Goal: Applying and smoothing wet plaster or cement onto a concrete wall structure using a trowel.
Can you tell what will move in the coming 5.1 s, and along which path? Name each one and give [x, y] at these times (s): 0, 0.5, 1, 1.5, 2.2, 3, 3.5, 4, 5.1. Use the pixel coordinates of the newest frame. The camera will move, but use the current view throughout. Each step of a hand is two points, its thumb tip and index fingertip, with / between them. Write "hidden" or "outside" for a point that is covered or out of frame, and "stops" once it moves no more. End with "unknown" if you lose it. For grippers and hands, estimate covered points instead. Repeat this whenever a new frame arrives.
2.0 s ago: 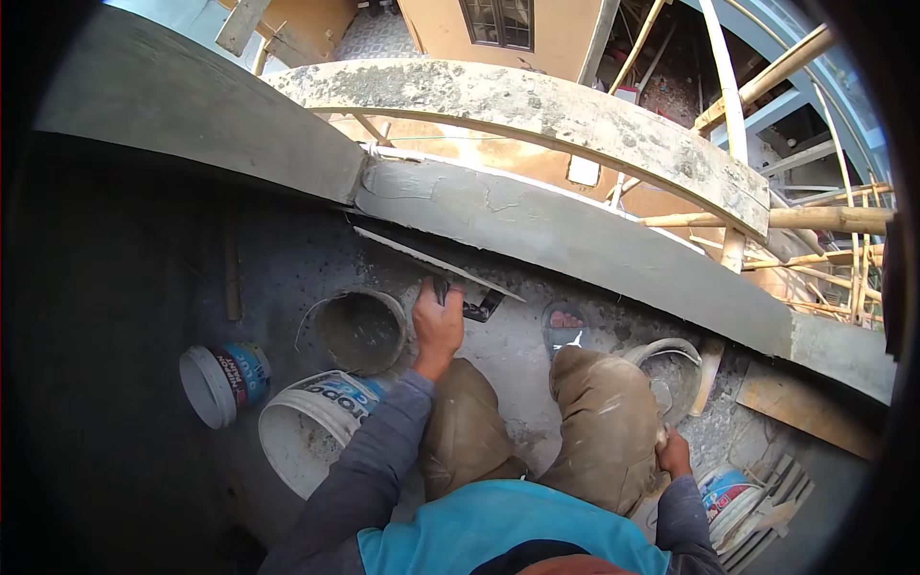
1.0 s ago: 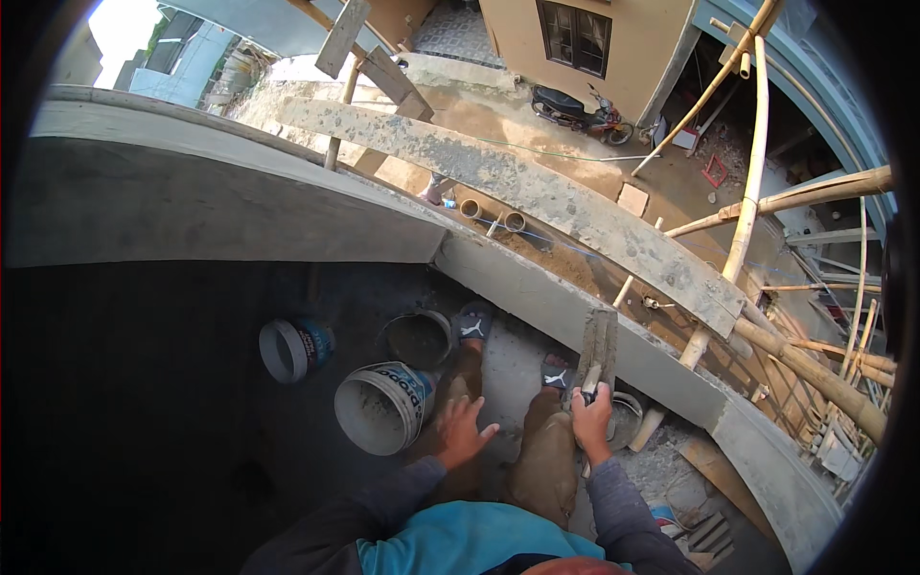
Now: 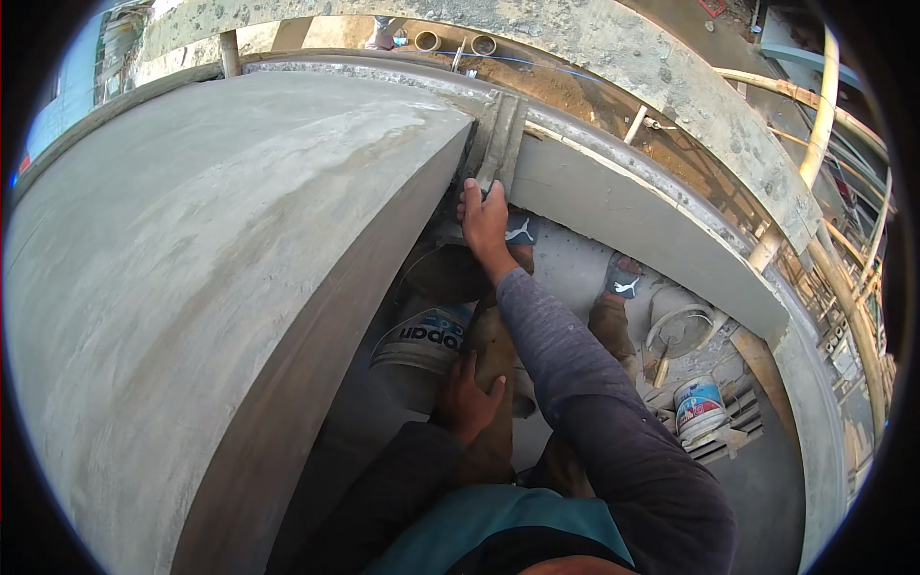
rectangular steel plastering float: [497, 151] [494, 149] [547, 167] [614, 199] [714, 282] [681, 360] [758, 305] [755, 310] [746, 308]
left hand: [502, 377]/[471, 347] [503, 378]/[472, 349] [511, 382]/[483, 355] [516, 381]/[489, 356] [519, 370]/[491, 346] [519, 349]/[490, 333] [524, 366]/[494, 352] [519, 359]/[488, 345] [515, 354]/[485, 337]
right hand: [468, 176]/[474, 188] [464, 174]/[475, 183] [517, 184]/[519, 196] [590, 214]/[588, 220] [708, 289]/[701, 289] [676, 368]/[674, 369] [758, 312]/[751, 316] [760, 320]/[754, 321] [747, 323]/[747, 324]

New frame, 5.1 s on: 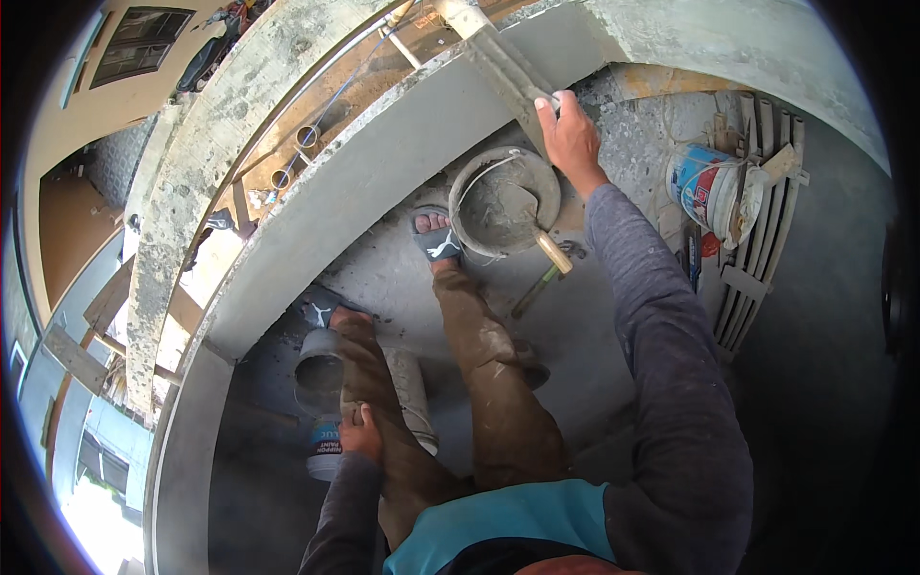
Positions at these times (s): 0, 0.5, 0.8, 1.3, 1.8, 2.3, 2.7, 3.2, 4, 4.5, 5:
rectangular steel plastering float: [517, 89] [449, 140] [556, 72] [460, 128] [512, 100] [293, 319] [359, 210] [262, 319] [243, 323] [262, 309] [248, 337]
left hand: [366, 402]/[347, 406] [361, 400]/[345, 405] [362, 407]/[347, 409] [350, 404]/[340, 409] [345, 407]/[337, 409] [357, 408]/[347, 407] [361, 409]/[353, 407] [357, 405]/[352, 403] [357, 416]/[353, 409] [356, 415]/[351, 410] [364, 418]/[355, 409]
right hand: [538, 99]/[557, 93] [466, 151]/[489, 148] [572, 79]/[591, 87] [476, 148]/[498, 150] [515, 101]/[538, 109] [303, 324]/[319, 306] [356, 217]/[384, 209] [271, 339]/[282, 331] [249, 348]/[258, 332] [267, 337]/[279, 323] [256, 360]/[264, 350]

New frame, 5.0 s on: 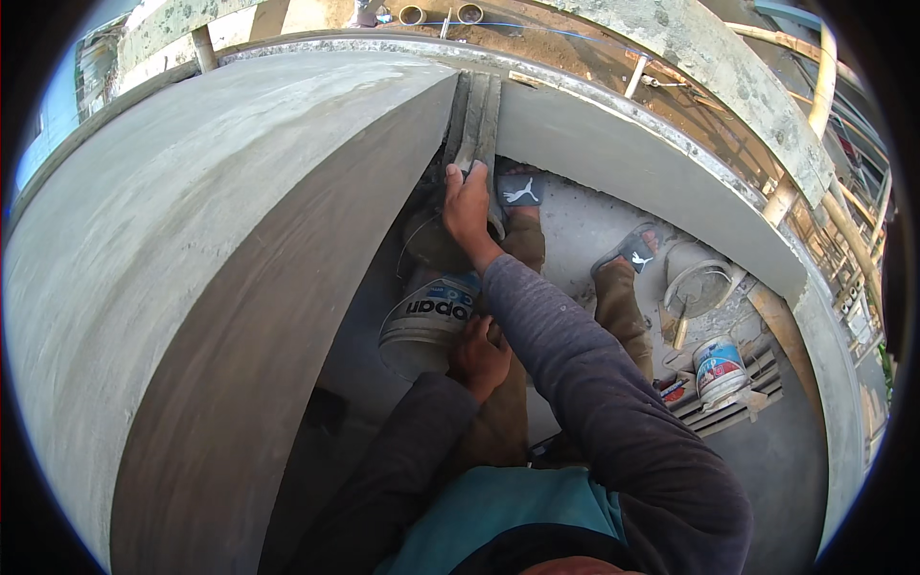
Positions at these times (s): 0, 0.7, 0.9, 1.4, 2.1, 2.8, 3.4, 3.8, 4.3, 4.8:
rectangular steel plastering float: [474, 135] [515, 154] [477, 138] [594, 175] [559, 162] [492, 109] [660, 213] [525, 116] [690, 227] [635, 270]
left hand: [506, 332]/[487, 312] [504, 335]/[486, 311] [504, 335]/[487, 315] [511, 326]/[491, 310] [513, 329]/[494, 312] [514, 314]/[493, 300] [529, 314]/[509, 299] [531, 326]/[509, 313] [530, 322]/[512, 311] [638, 285]/[632, 289]
right hand: [451, 163]/[467, 163] [484, 178]/[490, 183] [454, 162]/[467, 165] [558, 180]/[557, 185] [533, 189]/[544, 190] [467, 134]/[482, 133] [651, 206]/[644, 212] [503, 143]/[520, 142] [673, 228]/[667, 232] [643, 324]/[649, 305]

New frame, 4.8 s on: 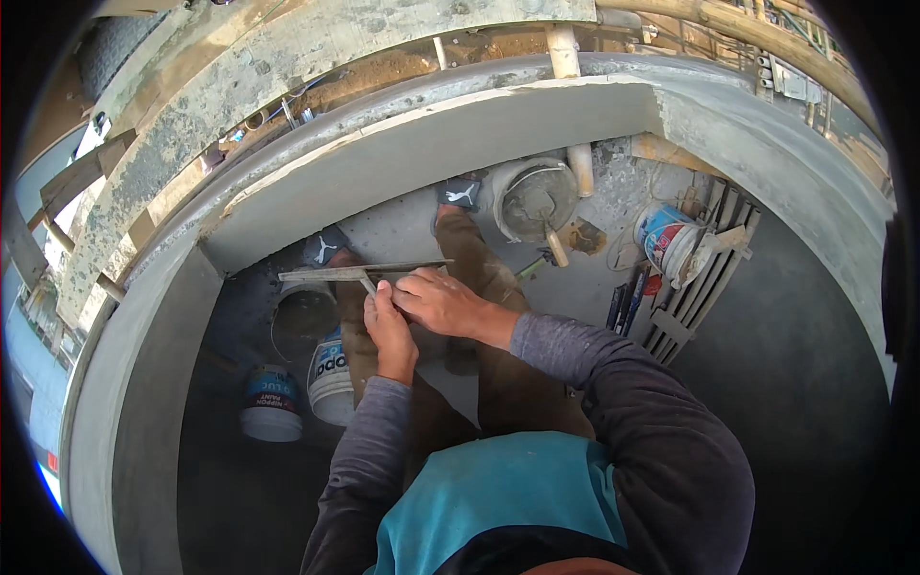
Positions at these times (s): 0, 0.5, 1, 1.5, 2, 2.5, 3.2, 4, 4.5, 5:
rectangular steel plastering float: [362, 272] [307, 364] [365, 281] [430, 230] [344, 238] [312, 272] [296, 270] [381, 342] [384, 335] [388, 333]
pointed trowel with wooden handle: [540, 207] [540, 209] [550, 217] [477, 206] [477, 187] [375, 182] [361, 251] [255, 210] [233, 222] [249, 224]
left hand: [376, 280]/[390, 280] [319, 376]/[319, 373] [371, 294]/[369, 283] [396, 241]/[422, 228] [343, 252]/[344, 231] [310, 283]/[315, 262] [296, 284]/[298, 263] [381, 355]/[382, 340] [384, 347]/[386, 333] [385, 345]/[386, 331]
right hand: [404, 306]/[394, 289] [541, 251]/[555, 244] [552, 272]/[559, 266] [505, 233]/[515, 212] [519, 222]/[522, 196] [447, 164]/[405, 141] [395, 228]/[370, 206] [302, 200]/[286, 180] [269, 193]/[250, 186] [294, 205]/[283, 190]

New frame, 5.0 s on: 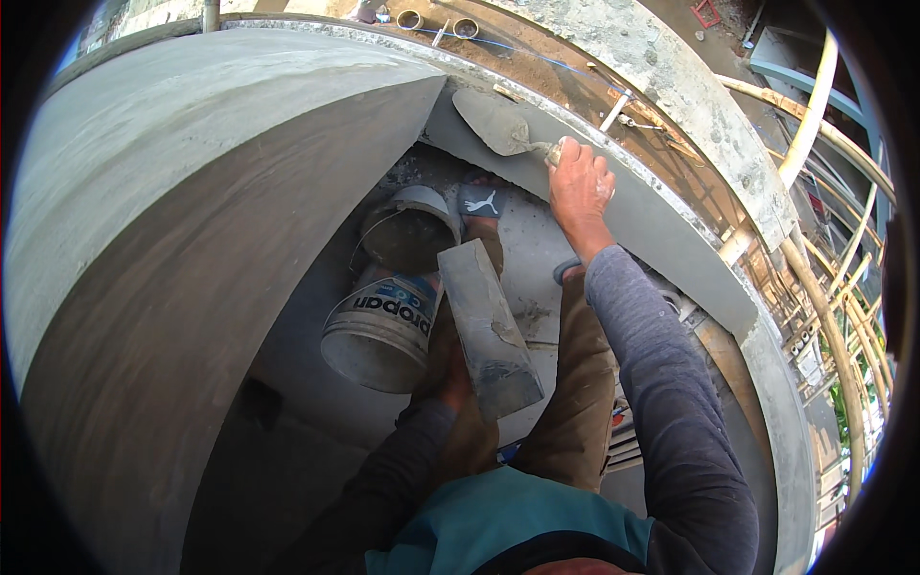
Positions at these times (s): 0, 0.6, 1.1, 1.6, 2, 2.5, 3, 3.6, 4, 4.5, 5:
rectangular steel plastering float: [489, 329] [487, 329] [485, 328] [485, 325] [482, 324] [492, 312] [490, 295] [520, 259] [533, 265] [533, 265] [467, 310]
pointed trowel with wooden handle: [494, 124] [483, 122] [483, 129] [479, 117] [479, 174] [488, 118] [523, 199] [641, 241] [618, 280] [600, 310] [598, 247]
right hand: [556, 164]/[567, 146] [527, 176]/[535, 164] [520, 194]/[530, 170] [519, 173]/[527, 152] [530, 222]/[534, 197] [521, 176]/[528, 149] [569, 253]/[576, 227] [655, 297]/[660, 270] [653, 320]/[655, 293] [648, 331]/[647, 311] [633, 304]/[626, 274]

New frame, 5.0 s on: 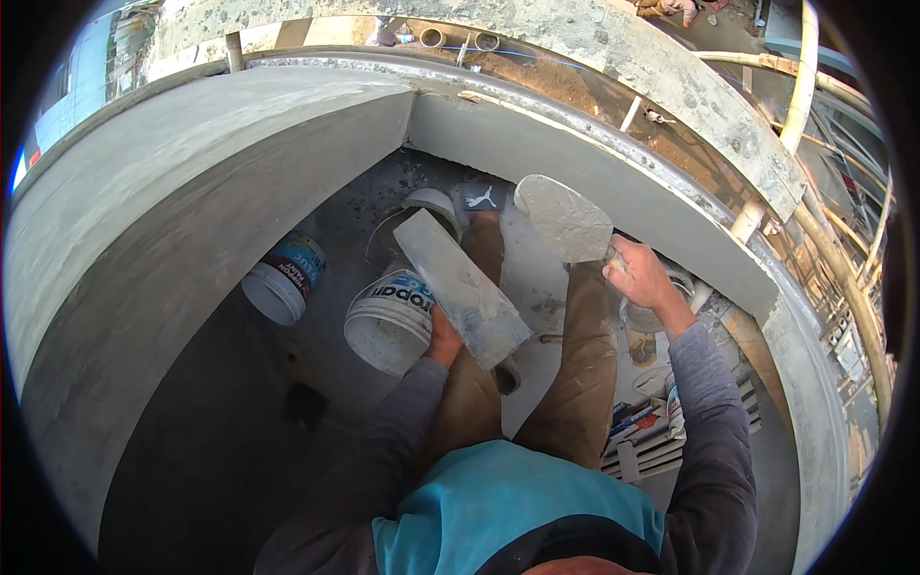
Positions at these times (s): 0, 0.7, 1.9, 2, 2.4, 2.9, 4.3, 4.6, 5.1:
rectangular steel plastering float: [461, 289] [459, 312] [457, 309] [457, 310] [455, 308] [455, 308] [614, 298] [640, 291] [518, 138]
pointed trowel with wooden handle: [566, 220] [481, 128] [478, 121] [474, 120] [501, 131] [501, 132] [651, 298] stops
left hand: [463, 297]/[466, 282] [457, 318]/[458, 302] [471, 319]/[460, 303] [472, 322]/[461, 306] [471, 321]/[460, 303] [471, 321]/[461, 304] [612, 295]/[624, 287] [588, 318]/[588, 282] [476, 312]/[447, 288]
right hand: [606, 271]/[600, 245] [528, 161]/[530, 137] [505, 163]/[510, 140] [502, 162]/[507, 139] [526, 177]/[531, 152] [527, 179]/[533, 155] [632, 333]/[611, 322] [646, 325]/[648, 296] [497, 169]/[502, 167]

